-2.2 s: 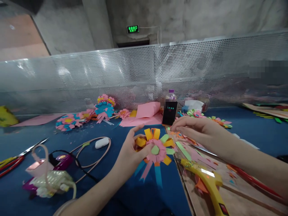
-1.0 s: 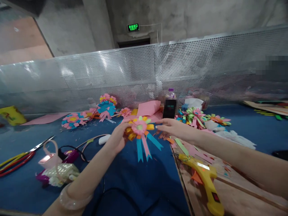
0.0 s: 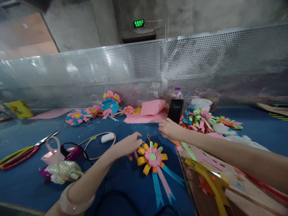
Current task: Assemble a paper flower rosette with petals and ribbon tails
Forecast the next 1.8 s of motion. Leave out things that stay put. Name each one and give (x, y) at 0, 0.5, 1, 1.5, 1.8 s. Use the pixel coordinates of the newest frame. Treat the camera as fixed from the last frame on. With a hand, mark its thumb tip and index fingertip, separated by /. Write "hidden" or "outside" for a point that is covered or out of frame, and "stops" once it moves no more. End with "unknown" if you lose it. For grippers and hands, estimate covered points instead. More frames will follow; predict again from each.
paper flower rosette with ribbon tails: (153, 157) (159, 161) (147, 159) (147, 148) (150, 144)
left hand: (145, 143)/(144, 137) (149, 144)/(152, 145) (145, 141)/(139, 154) (143, 130)/(144, 140) (150, 149)/(144, 141)
right hand: (160, 136)/(160, 131) (154, 158)/(164, 159) (157, 158)/(155, 161) (150, 147)/(150, 147) (155, 144)/(153, 145)

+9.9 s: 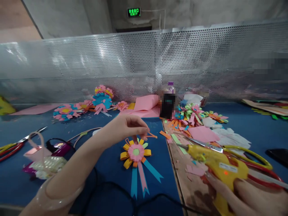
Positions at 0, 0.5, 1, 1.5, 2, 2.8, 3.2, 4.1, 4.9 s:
paper flower rosette with ribbon tails: (136, 153) (136, 153) (127, 151) (131, 152) (126, 157) (123, 160) stops
yellow hot glue gun: hidden (189, 152) (175, 149) stops
small orange paper loop petal: (152, 136) (124, 141) (109, 148) (108, 159) (111, 168) (119, 169) stops
left hand: (150, 132)/(149, 135) (124, 137)/(124, 138) (111, 143)/(111, 145) (108, 156)/(110, 155) (110, 169)/(109, 171) (120, 166)/(117, 168) (121, 165)/(118, 167) (122, 166)/(119, 166) (120, 172)/(120, 170)

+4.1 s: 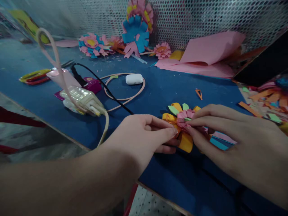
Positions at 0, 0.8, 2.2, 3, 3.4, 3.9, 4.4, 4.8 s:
paper flower rosette with ribbon tails: (185, 124) (190, 121) (190, 120) (196, 116) (198, 115) stops
left hand: (178, 130)/(174, 129) (178, 139)/(174, 133) unknown
right hand: (194, 126)/(189, 131) (196, 125)/(188, 132) (193, 126)/(187, 129) (190, 126)/(182, 128) (191, 126)/(182, 129) (190, 126)/(183, 128) (190, 127)/(188, 133) (194, 129)/(188, 133)

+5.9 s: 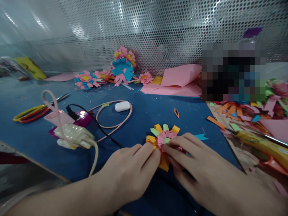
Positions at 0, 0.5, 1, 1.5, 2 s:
paper flower rosette with ribbon tails: (166, 142) (166, 141) (166, 142) (171, 141) (257, 137)
left hand: (156, 161)/(158, 155) (156, 157)/(156, 157) (155, 159)/(156, 159) (146, 146)/(150, 143) (190, 108)/(207, 106)
right hand: (174, 160)/(167, 160) (171, 164)/(167, 161) (169, 164)/(169, 165) (199, 161)/(178, 147) outside/(242, 119)

